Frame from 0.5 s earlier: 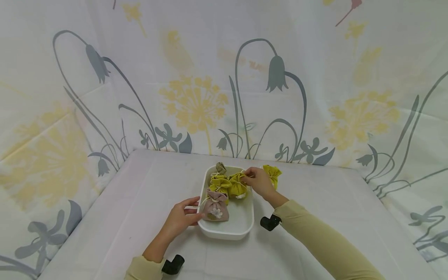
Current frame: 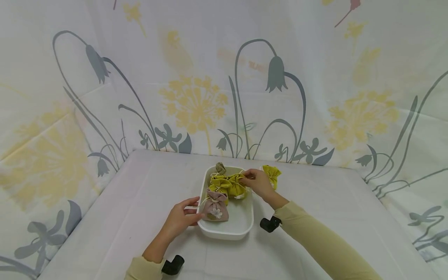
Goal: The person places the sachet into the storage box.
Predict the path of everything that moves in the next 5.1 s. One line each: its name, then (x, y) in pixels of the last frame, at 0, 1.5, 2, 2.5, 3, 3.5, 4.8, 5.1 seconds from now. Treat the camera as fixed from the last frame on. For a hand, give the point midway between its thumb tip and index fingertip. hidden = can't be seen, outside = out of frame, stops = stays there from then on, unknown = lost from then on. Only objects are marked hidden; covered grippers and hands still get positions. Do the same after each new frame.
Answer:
yellow drawstring sachet with white flower: (271, 176) (271, 176) (271, 176) (271, 176) (268, 177) (271, 181) (260, 183) (251, 185)
right hand: (243, 178) (274, 187) (283, 181) (279, 175) (274, 171) (276, 173) (267, 172) (259, 174)

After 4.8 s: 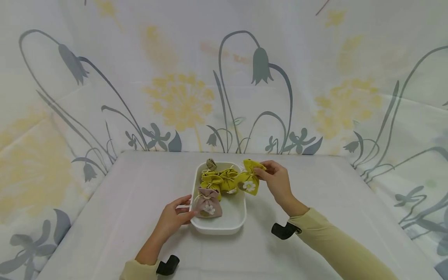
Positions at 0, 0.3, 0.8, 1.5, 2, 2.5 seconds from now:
yellow drawstring sachet with white flower: (249, 178) (240, 180) (232, 188) (230, 198) stops
right hand: (257, 166) (250, 168) (238, 176) (235, 189) (236, 189) (244, 185)

